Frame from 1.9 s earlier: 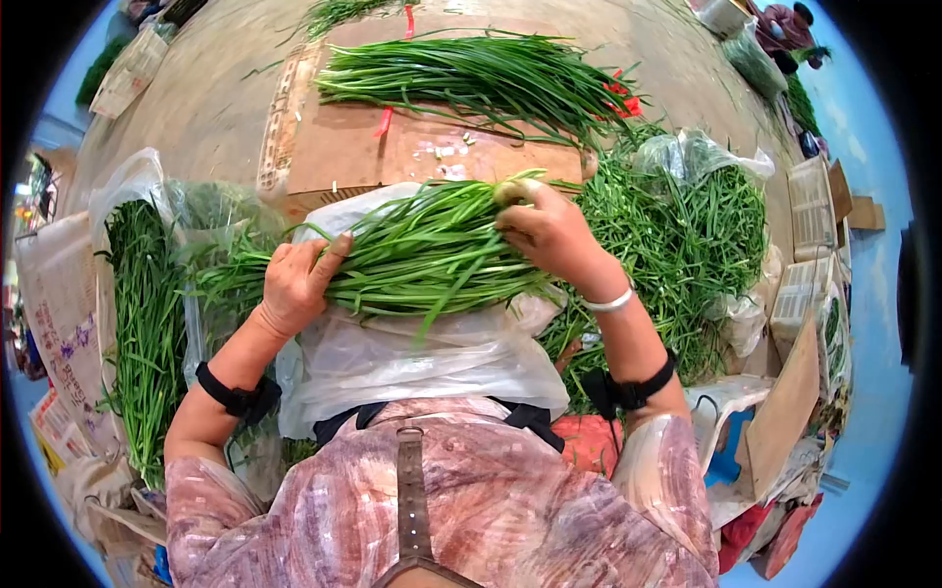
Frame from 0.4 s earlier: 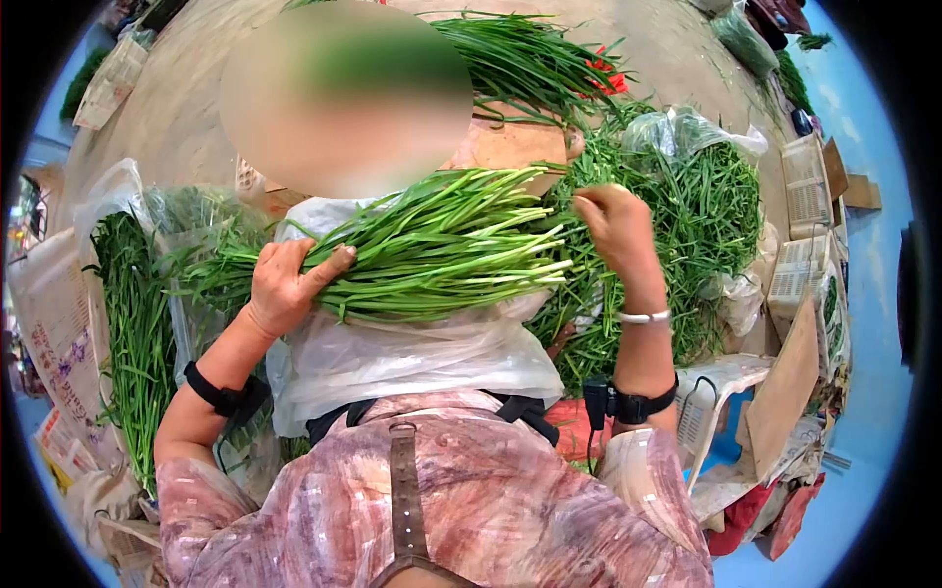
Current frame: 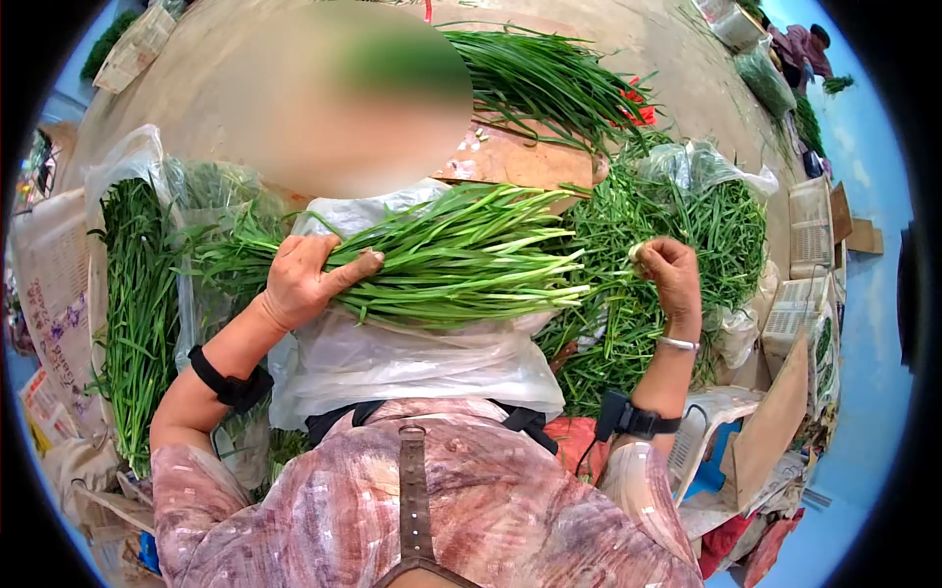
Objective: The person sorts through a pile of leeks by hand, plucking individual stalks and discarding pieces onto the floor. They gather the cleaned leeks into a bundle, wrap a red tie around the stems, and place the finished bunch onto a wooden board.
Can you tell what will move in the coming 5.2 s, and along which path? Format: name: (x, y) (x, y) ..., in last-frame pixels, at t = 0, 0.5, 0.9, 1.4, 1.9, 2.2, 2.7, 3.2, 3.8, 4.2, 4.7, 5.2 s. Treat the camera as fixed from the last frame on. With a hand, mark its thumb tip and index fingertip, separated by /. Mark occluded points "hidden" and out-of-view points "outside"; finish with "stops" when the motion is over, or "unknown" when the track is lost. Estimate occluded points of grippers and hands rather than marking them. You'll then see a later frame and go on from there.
bunch of green leeks with pale stems: (422, 260) (424, 264) (419, 300) (416, 288) (419, 285) (425, 287) (417, 278) (421, 279) (426, 282) (409, 294) (417, 298) (420, 309)
left hand: (342, 265)/(381, 252) (340, 263)/(372, 242) (335, 267)/(363, 240) (328, 262)/(354, 230) (334, 265)/(359, 236) (339, 264)/(368, 239) (333, 261)/(359, 230) (334, 261)/(363, 235) (339, 262)/(369, 236) (325, 266)/(346, 240) (331, 274)/(356, 249) (330, 285)/(353, 262)
right hand: (631, 253)/(629, 255) (534, 245)/(529, 220) (528, 340)/(525, 319) (532, 245)/(531, 235) (642, 286)/(638, 282) (548, 252)/(557, 251) (496, 252)/(511, 227) (587, 227)/(585, 210) (609, 236)/(611, 212) (565, 309)/(559, 297) (635, 294)/(627, 294) (479, 205)/(459, 187)

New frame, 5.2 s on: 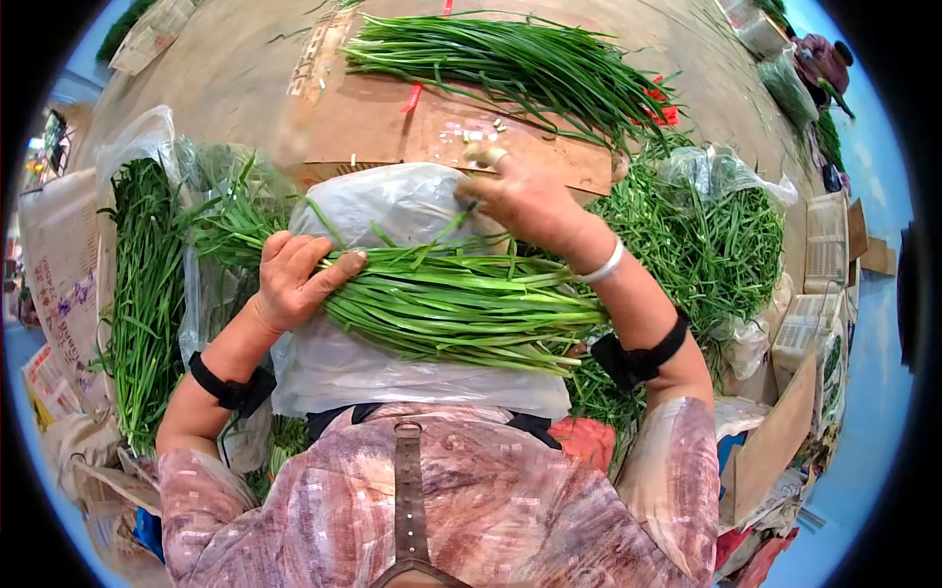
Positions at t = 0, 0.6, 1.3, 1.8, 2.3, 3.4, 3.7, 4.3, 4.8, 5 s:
bunch of green leeks with pale stems: (427, 300) (417, 292) (421, 261) (392, 278) (380, 286) (386, 296) (391, 288) (400, 286) (393, 291) (390, 288)
single long leek leaf: hidden hidden hidden (328, 163) (363, 186) (379, 149) (405, 130) hidden hidden hidden
left hand: (336, 271)/(361, 249) (326, 260)/(349, 227) (331, 364)/(368, 334) (337, 373)/(372, 352) (344, 387)/(373, 365) (349, 393)/(366, 380) (353, 393)/(371, 377) (351, 389)/(379, 365) stops
right hand: (494, 197)/(474, 177) (673, 294)/(680, 288) (698, 129)/(651, 105) (543, 168)/(535, 152) (453, 148)/(454, 147) (436, 188)/(446, 175) (489, 130)/(498, 127) (531, 235)/(537, 236) (516, 241)/(519, 236) (481, 263)/(491, 240)

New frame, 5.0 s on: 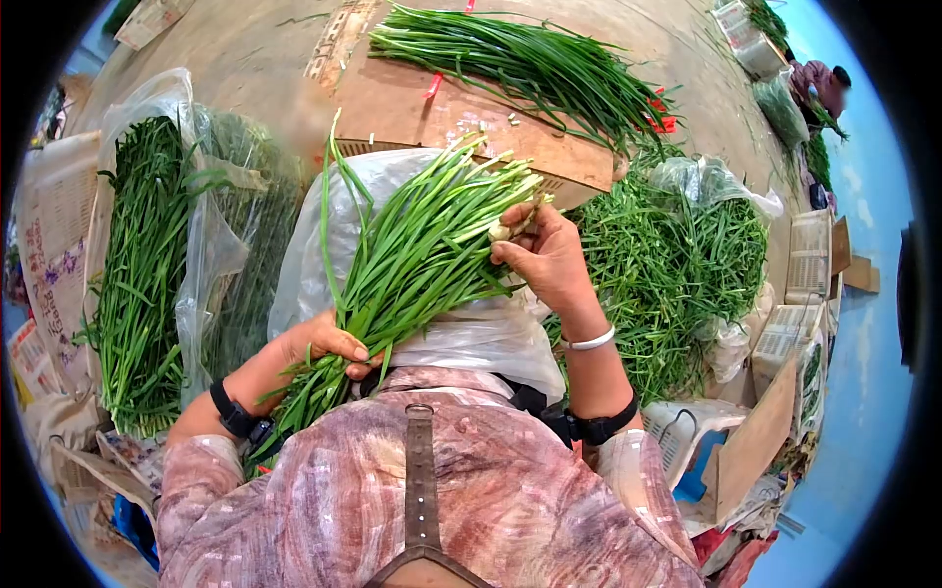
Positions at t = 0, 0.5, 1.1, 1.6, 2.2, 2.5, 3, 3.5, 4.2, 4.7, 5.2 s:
bunch of green leeks with pale stems: (409, 259) (422, 255) (416, 250) (412, 240) (411, 236) (403, 241) (407, 234) (410, 238) stops
left hand: (366, 354)/(392, 331) (362, 350)/(382, 334) (348, 343)/(368, 341) (348, 329)/(381, 309) (343, 335)/(365, 332) (338, 332)/(372, 323) (341, 328)/(371, 327) (345, 334)/(367, 335) (353, 336)/(374, 335) (348, 338)/(368, 337) (348, 340)/(373, 331)
right hand: (499, 239)/(510, 218) (633, 212)/(642, 209) (534, 248)/(537, 254) (548, 250)/(550, 246) (576, 206)/(581, 197) (521, 190)/(520, 187) (636, 175)/(628, 176) (567, 175)/(570, 170) (518, 196)/(527, 193) (691, 233)/(707, 235) (553, 238)/(548, 219)

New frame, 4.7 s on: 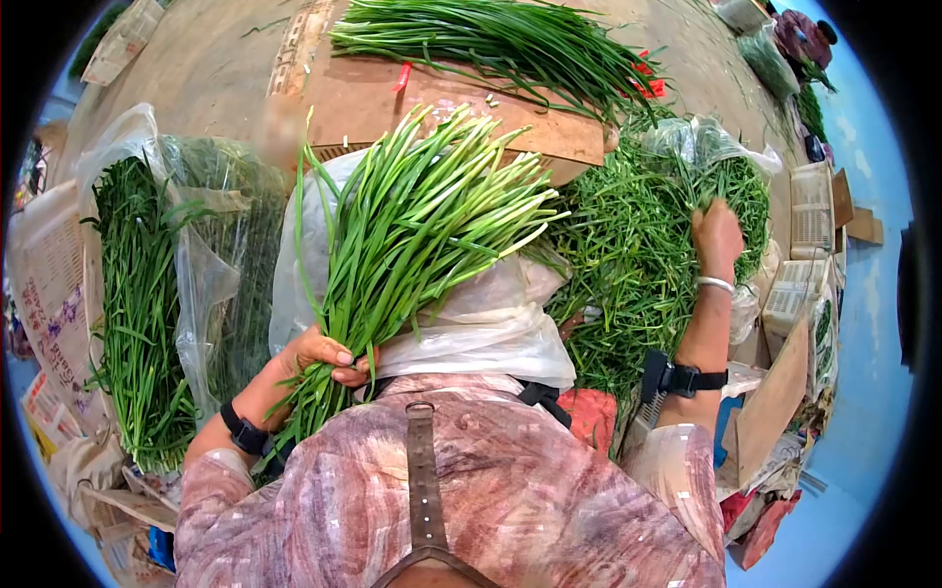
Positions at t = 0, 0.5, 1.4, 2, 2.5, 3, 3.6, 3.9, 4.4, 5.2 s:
right hand: (692, 202)/(709, 202) (546, 225)/(538, 206) (519, 218)/(517, 212) (498, 205)/(503, 208) (543, 210)/(541, 187) (592, 189)/(596, 185) (558, 214)/(554, 185) (563, 215)/(562, 190) (567, 207)/(577, 175) (627, 198)/(626, 184)

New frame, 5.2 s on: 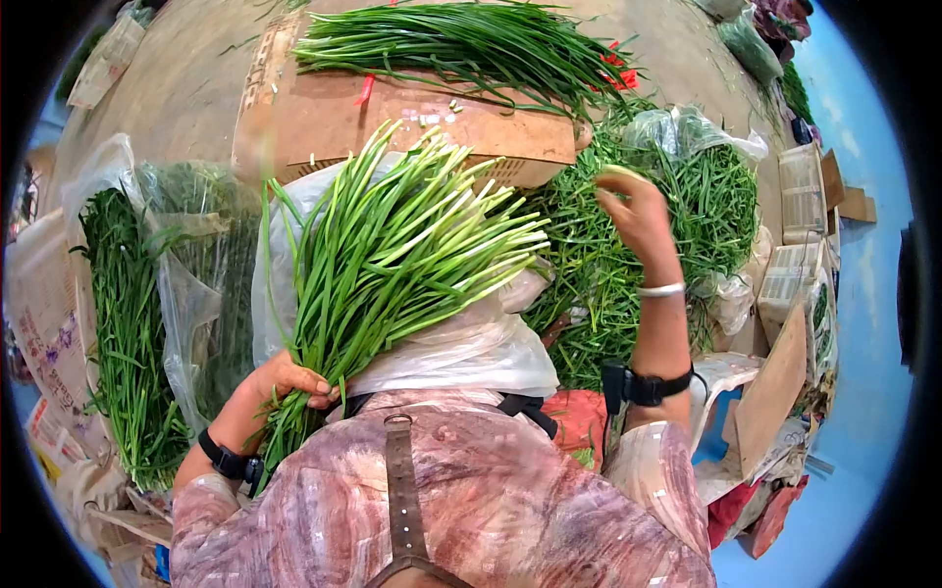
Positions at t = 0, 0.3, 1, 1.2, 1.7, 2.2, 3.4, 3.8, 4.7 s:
bunch of green leeks with pale stems: (375, 269) (372, 270) (370, 275) (365, 277) (364, 288) (362, 292) (381, 290) stops
left hand: (323, 387)/(344, 364) (315, 389)/(340, 367) (318, 391)/(342, 370) (321, 395)/(345, 371) (326, 397)/(356, 369) (330, 399)/(358, 361) (344, 399)/(358, 348) (348, 398)/(361, 340) (342, 401)/(359, 356)
right hand: (600, 196)/(599, 181) (506, 214)/(504, 209) (481, 169)/(479, 172) (514, 192)/(510, 189) (624, 160)/(636, 139) (486, 273)/(490, 259) (516, 174)/(518, 165) (495, 190)/(509, 188) (548, 160)/(552, 166)

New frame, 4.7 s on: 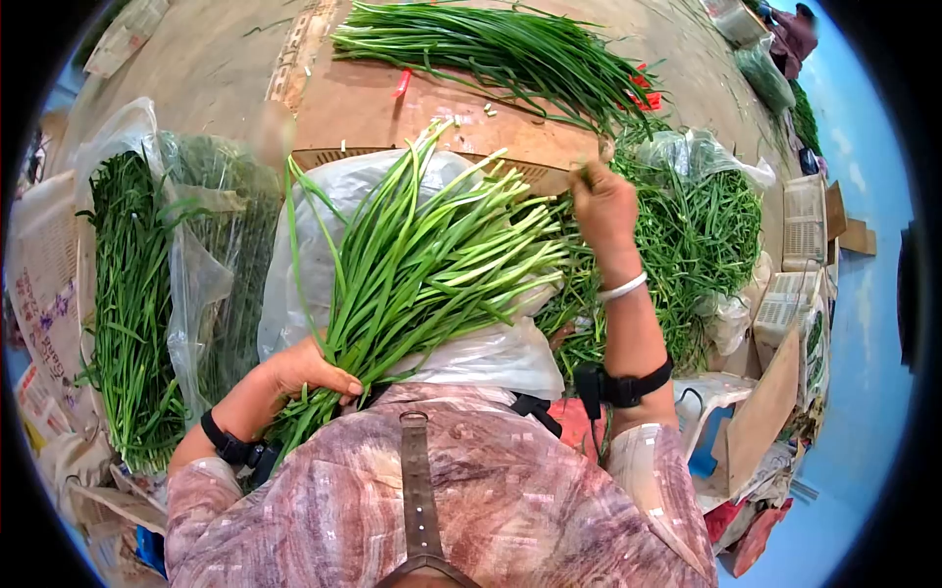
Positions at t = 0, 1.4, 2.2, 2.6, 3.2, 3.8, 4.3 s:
bunch of green leeks with pale stems: (408, 279) (411, 279) (406, 284) (405, 291) (398, 287) (391, 288) (389, 287)
left hand: (359, 390)/(377, 347) (357, 388)/(375, 342) (356, 387)/(373, 343) (353, 390)/(372, 345) (341, 380)/(368, 344) stops
right hand: (577, 171)/(580, 177) (527, 166)/(535, 170) (614, 184)/(621, 167) (491, 190)/(495, 183) (608, 152)/(607, 164) (543, 370)/(547, 365) (480, 217)/(469, 197)

